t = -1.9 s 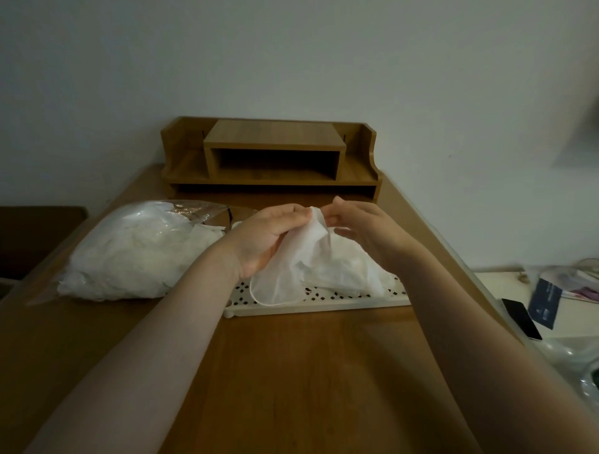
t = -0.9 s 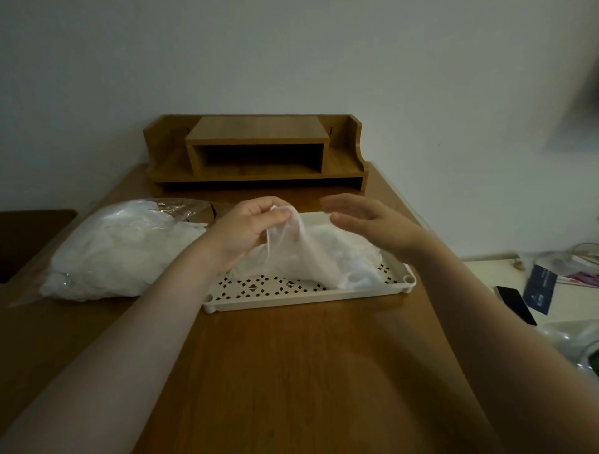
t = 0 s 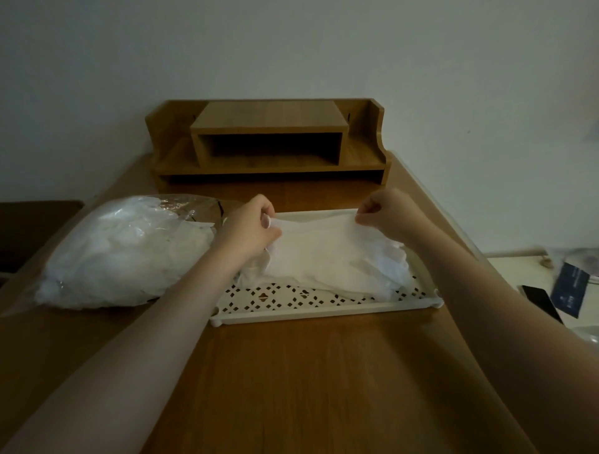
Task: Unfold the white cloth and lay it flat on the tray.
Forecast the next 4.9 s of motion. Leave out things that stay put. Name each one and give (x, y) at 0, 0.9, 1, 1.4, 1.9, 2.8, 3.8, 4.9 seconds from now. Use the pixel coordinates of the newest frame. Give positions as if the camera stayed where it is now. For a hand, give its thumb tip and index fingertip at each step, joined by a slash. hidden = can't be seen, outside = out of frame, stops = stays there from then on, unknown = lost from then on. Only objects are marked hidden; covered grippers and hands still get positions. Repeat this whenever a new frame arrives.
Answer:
white disposable glove: (329, 251) (310, 251) (315, 264) stops
white disposable glove: hidden hidden hidden (149, 277) (163, 262) (163, 252) (244, 238) (312, 239)
left hand: (280, 225)/(274, 211) (296, 255)/(293, 221) (268, 217)/(277, 198) (197, 196)/(217, 198) (234, 230)/(234, 216) (200, 206)/(207, 214) (218, 184)/(225, 179) (276, 170)/(293, 177)
right hand: (354, 214)/(357, 214) (298, 268)/(317, 213) (275, 239)/(282, 205) (204, 267)/(195, 245) (231, 221)/(228, 227) (221, 236)/(229, 249) (287, 179)/(274, 189) (371, 216)/(359, 221)

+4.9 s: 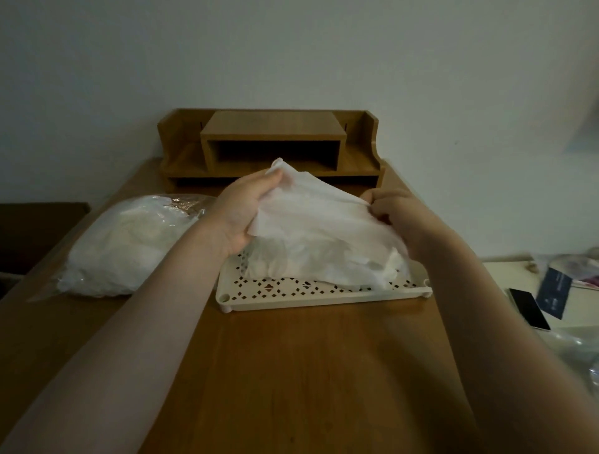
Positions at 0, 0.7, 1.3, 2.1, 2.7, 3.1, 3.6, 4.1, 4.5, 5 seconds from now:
white disposable glove: (320, 223) (326, 242) (316, 250) (347, 249) stops
white disposable glove: hidden hidden hidden (204, 256) (226, 199) (228, 209) (250, 231) (254, 230) (260, 235) (342, 225)
left hand: (284, 171)/(299, 177) (278, 210)/(274, 214) (312, 260)/(290, 228) (209, 181)/(224, 184) (226, 204)/(227, 194) (209, 182)/(217, 203) (248, 188)/(244, 171) (226, 201)/(228, 187) (222, 177)/(235, 181) (278, 193)/(294, 196)
right hand: (367, 213)/(357, 217) (352, 208)/(351, 201) (325, 259)/(336, 230) (219, 248)/(208, 235) (243, 182)/(232, 187) (261, 196)/(255, 194) (239, 188)/(230, 194) (253, 189)/(247, 200) (278, 222)/(271, 229) (361, 188)/(354, 191)

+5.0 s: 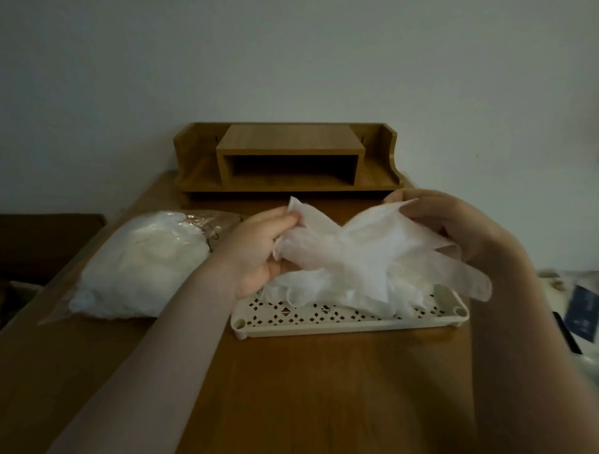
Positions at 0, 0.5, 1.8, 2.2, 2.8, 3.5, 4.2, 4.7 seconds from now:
white disposable glove: (365, 248) (352, 267) (339, 276) stops
white disposable glove: hidden hidden hidden (191, 280) (209, 250) (221, 273) (282, 240) (322, 270)
left hand: (297, 213)/(314, 217) (291, 231)/(285, 247) (234, 201)/(252, 202) (189, 202)/(207, 206) (232, 244)/(231, 246) (233, 267)/(224, 267) (257, 224)/(249, 192) (323, 257)/(327, 247)
right hand: (388, 210)/(379, 213) (377, 234)/(380, 239) (261, 246)/(261, 248) (211, 278)/(210, 269) (252, 224)/(242, 233) (242, 262)/(250, 254) (306, 200)/(309, 215) (328, 223)/(310, 230)

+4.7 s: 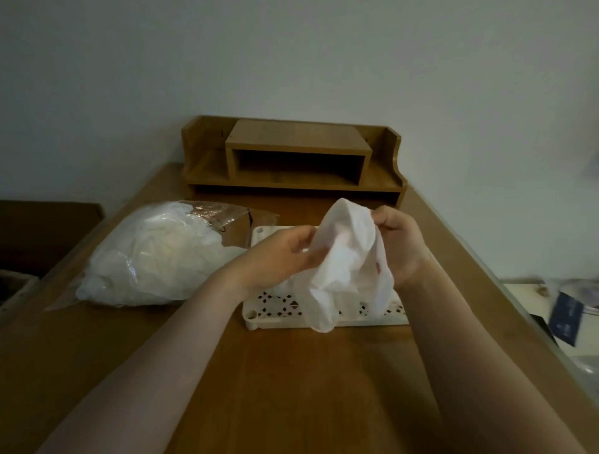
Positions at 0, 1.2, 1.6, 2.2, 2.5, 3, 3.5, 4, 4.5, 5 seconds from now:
white disposable glove: (342, 262) (355, 249) (370, 181) (346, 255) (340, 262) (337, 266) (331, 277) stops
white disposable glove: hidden hidden hidden hidden hidden hidden hidden (226, 267) (267, 226) (279, 240)
left hand: (339, 251)/(340, 242) (336, 218)/(340, 207) (337, 167)/(345, 164) (297, 258)/(303, 270) (290, 273)/(294, 283) (304, 276)/(279, 281) (257, 214)/(261, 208) (224, 218)/(225, 214) (242, 223)/(246, 229) (271, 208)/(287, 224)
right hand: (346, 218)/(327, 225) (404, 233)/(395, 235) (438, 169)/(420, 156) (383, 267)/(368, 253) (375, 265)/(362, 266) (343, 301)/(367, 247) (267, 254)/(275, 227) (234, 248)/(234, 248) (310, 211)/(306, 209) (320, 210)/(300, 225)

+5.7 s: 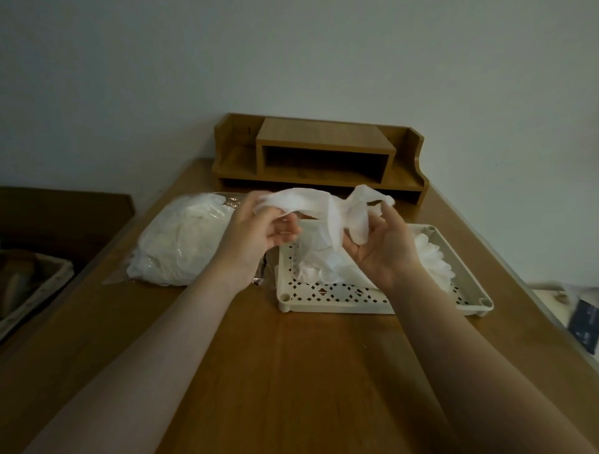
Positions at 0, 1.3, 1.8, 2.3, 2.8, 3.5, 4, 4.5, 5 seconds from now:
white disposable glove: (328, 213) (376, 283) (409, 266) (425, 243) (429, 244) (382, 254) (379, 254) (388, 252) (377, 258)
left hand: (281, 209)/(288, 200) (329, 205)/(338, 188) (343, 206)/(352, 199) (344, 199)/(352, 196) (351, 206)/(372, 208) (326, 233)/(322, 216) (324, 230)/(326, 211) (376, 257)/(376, 232) (340, 228)/(334, 205)
right hand: (378, 203)/(348, 207) (365, 248)/(340, 268) (384, 264)/(381, 257) (435, 245)/(397, 240) (427, 232)/(401, 240) (395, 222)/(400, 222) (390, 259)/(389, 262) (360, 266)/(365, 239) (373, 245)/(384, 217)

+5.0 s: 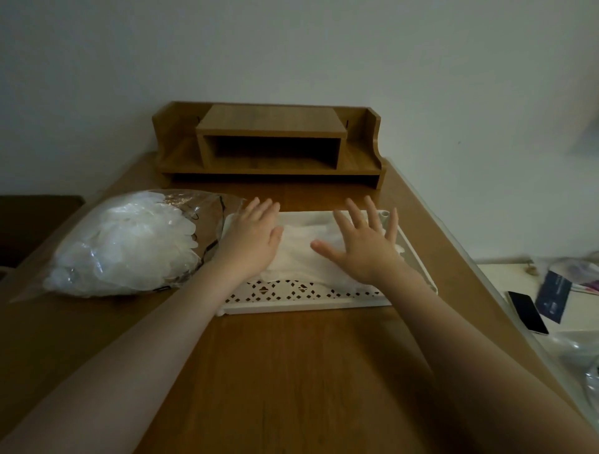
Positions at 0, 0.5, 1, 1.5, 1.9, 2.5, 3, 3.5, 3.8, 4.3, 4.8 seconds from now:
white disposable glove: hidden hidden (195, 243) (207, 221) (248, 209) (232, 205) (288, 215) (330, 211) (349, 186) (323, 243) (305, 249)
clear plastic bag of gloves: (126, 243) (110, 245) (115, 243) stops
left hand: (282, 221)/(277, 197) (166, 188)/(187, 179) (183, 198)/(199, 197) (184, 224)/(200, 210) (205, 239)/(212, 238) (224, 163)/(227, 161) (283, 165)/(279, 178) (284, 155)/(295, 171) (303, 147)/(302, 170) (273, 226)/(296, 226) (259, 252)/(288, 260)
right hand: (312, 238)/(331, 206) (199, 242)/(194, 245) (196, 226)/(193, 233) (243, 197)/(229, 203) (276, 173)/(260, 174) (233, 177)/(230, 190) (273, 168)/(273, 177) (339, 201)/(342, 209) (369, 173)/(374, 176) (344, 246)/(347, 241) (302, 259)/(302, 230)

